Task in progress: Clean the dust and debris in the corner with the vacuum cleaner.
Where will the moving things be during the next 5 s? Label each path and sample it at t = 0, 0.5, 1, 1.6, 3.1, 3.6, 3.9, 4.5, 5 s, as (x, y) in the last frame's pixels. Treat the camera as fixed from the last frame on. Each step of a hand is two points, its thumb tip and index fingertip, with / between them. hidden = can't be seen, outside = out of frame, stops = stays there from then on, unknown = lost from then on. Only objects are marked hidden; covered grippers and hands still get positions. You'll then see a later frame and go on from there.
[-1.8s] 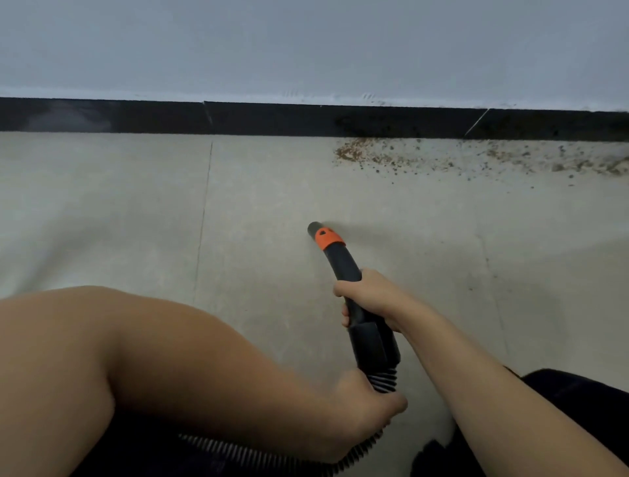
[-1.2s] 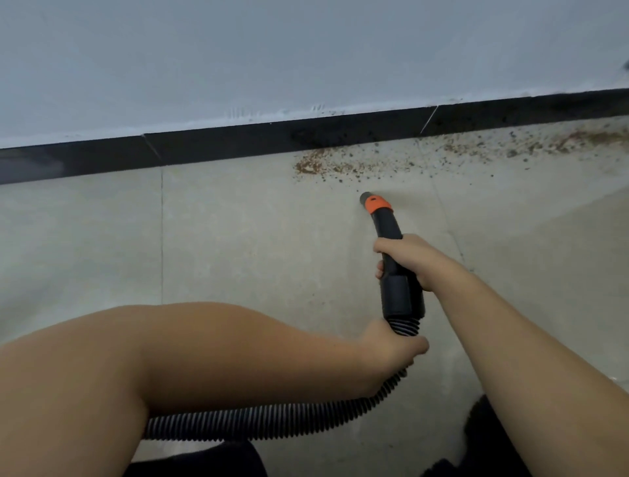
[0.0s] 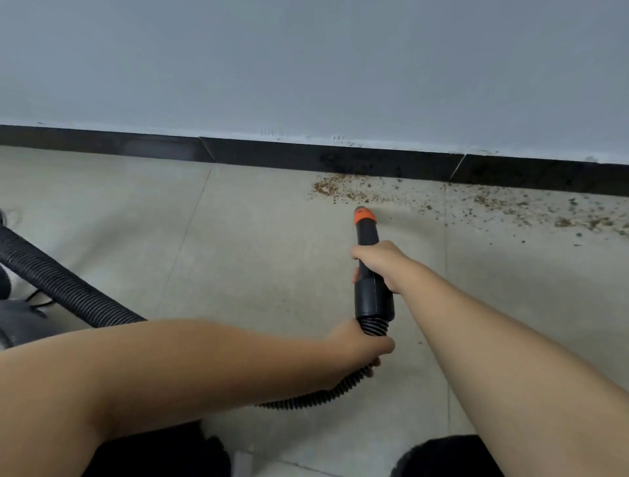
black vacuum hose with orange-tipped nozzle: (374, 297) (356, 281) (337, 276) (350, 276) (381, 259) (340, 255) (319, 250) (380, 254) (338, 254)
left hand: (389, 345)/(382, 341) (356, 327)/(348, 324) (341, 321)/(335, 317) (354, 320)/(350, 313) (382, 301)/(377, 295) (348, 296)/(342, 293) (330, 288)/(325, 285) (381, 296)/(376, 290) (346, 294)/(341, 287)
right hand: (352, 259)/(359, 257) (345, 245)/(352, 246) (323, 240)/(329, 240) (337, 238)/(341, 240) (371, 223)/(376, 226) (324, 221)/(330, 221) (301, 217)/(308, 217) (371, 218)/(376, 220) (324, 218)/(330, 218)

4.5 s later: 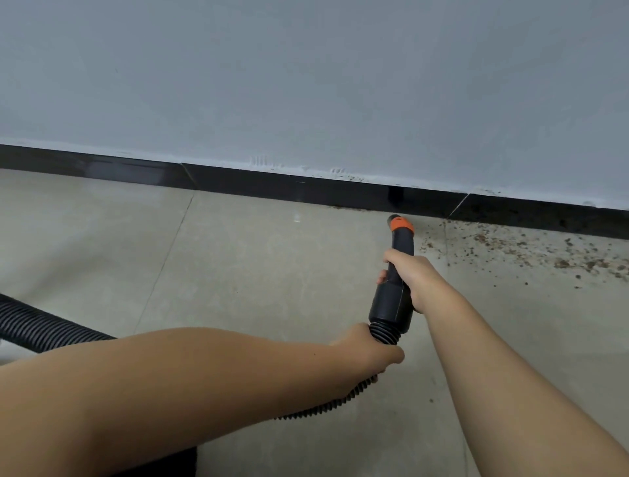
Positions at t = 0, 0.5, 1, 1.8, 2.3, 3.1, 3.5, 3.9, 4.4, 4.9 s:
black vacuum hose with orange-tipped nozzle: (391, 304) (344, 303) (349, 314) (425, 372) (481, 373) (570, 405) (522, 392) (574, 395) (547, 378) (538, 373)
left hand: (396, 356)/(389, 348) (355, 352)/(349, 344) (360, 365)/(353, 359) (444, 432)/(433, 424) (502, 432)/(491, 437) (581, 465)/(575, 465) (549, 449)/(547, 450) (592, 456)/(587, 456) (568, 438)/(563, 438) (558, 432)/(551, 429)
right hand: (379, 261)/(383, 263) (326, 260)/(332, 259) (331, 271)/(337, 269) (405, 316)/(410, 315) (450, 316)/(455, 318) (541, 343)/(547, 347) (487, 333)/(491, 332) (540, 336)/(544, 338) (512, 322)/(517, 324) (505, 317)/(508, 319)

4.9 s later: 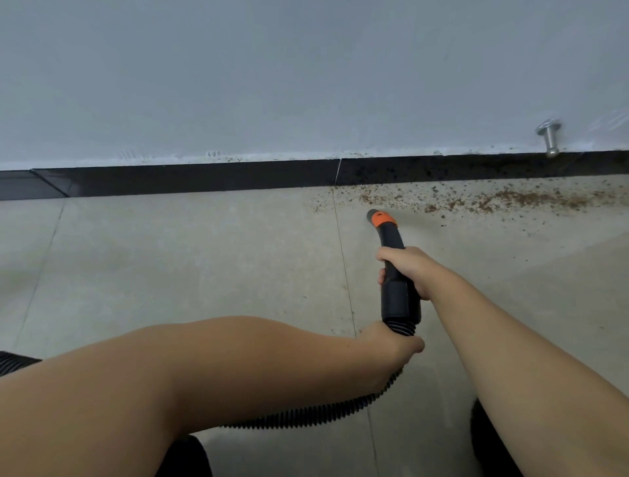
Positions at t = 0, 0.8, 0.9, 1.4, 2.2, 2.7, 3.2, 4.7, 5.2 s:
black vacuum hose with orange-tipped nozzle: (400, 300) (396, 287) (388, 289) (353, 292) (380, 279) (360, 281) (411, 262) (411, 302) (480, 302)
left hand: (414, 342)/(408, 341) (410, 327)/(405, 330) (406, 329)/(400, 330) (372, 326)/(367, 328) (396, 317)/(390, 312) (383, 320)/(377, 314) (422, 300)/(414, 296) unknown
right hand: (375, 260)/(379, 262) (370, 251)/(373, 252) (360, 253)/(365, 253) (325, 256)/(329, 254) (356, 243)/(359, 244) (335, 247)/(336, 244) (396, 229)/(399, 230) (391, 259)/(396, 259) (455, 261)/(459, 264)

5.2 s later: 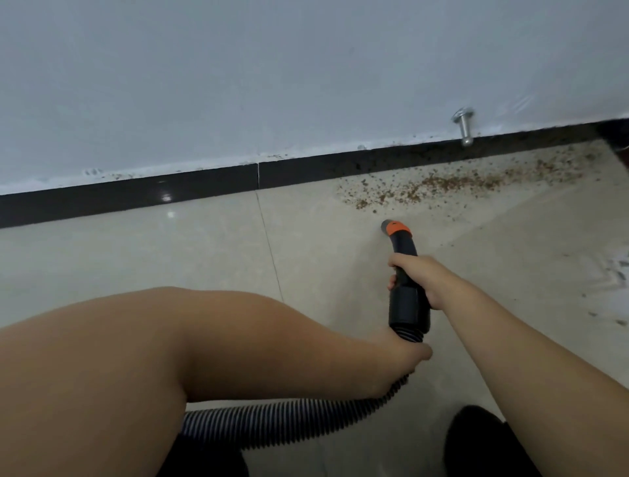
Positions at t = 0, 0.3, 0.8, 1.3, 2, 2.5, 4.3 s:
black vacuum hose with orange-tipped nozzle: (409, 307) (391, 328) (447, 371) (463, 333) (490, 316) (520, 276) (475, 281)
right hand: (384, 266)/(389, 268) (364, 281)/(368, 280) (430, 320)/(433, 324) (439, 288)/(442, 290) (462, 275)/(464, 276) (493, 243)/(495, 245) (444, 250)/(445, 249)

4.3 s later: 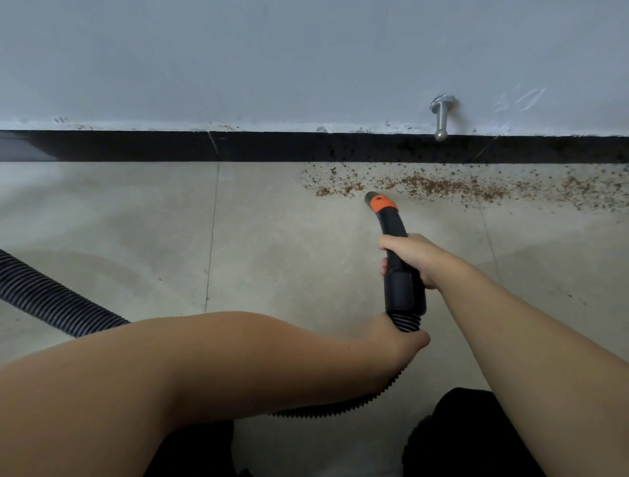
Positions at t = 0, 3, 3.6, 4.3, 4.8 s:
black vacuum hose with orange-tipped nozzle: (404, 292) (439, 278) (405, 260) (344, 255) (426, 254)
right hand: (377, 250)/(382, 250) (420, 236)/(424, 240) (381, 223)/(384, 223) (313, 221)/(317, 219) (408, 215)/(411, 219)

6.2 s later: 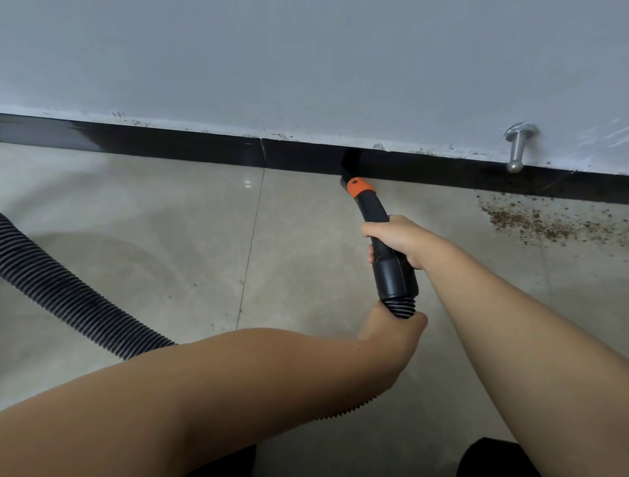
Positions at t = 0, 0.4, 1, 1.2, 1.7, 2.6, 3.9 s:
black vacuum hose with orange-tipped nozzle: (395, 277) (466, 328) (537, 345) (542, 337) (602, 359) outside outside
right hand: (362, 236)/(365, 233) (437, 273)/(444, 274) (517, 291)/(520, 294) (519, 283)/(521, 286) (563, 306)/(565, 306) (615, 400)/(613, 398) outside

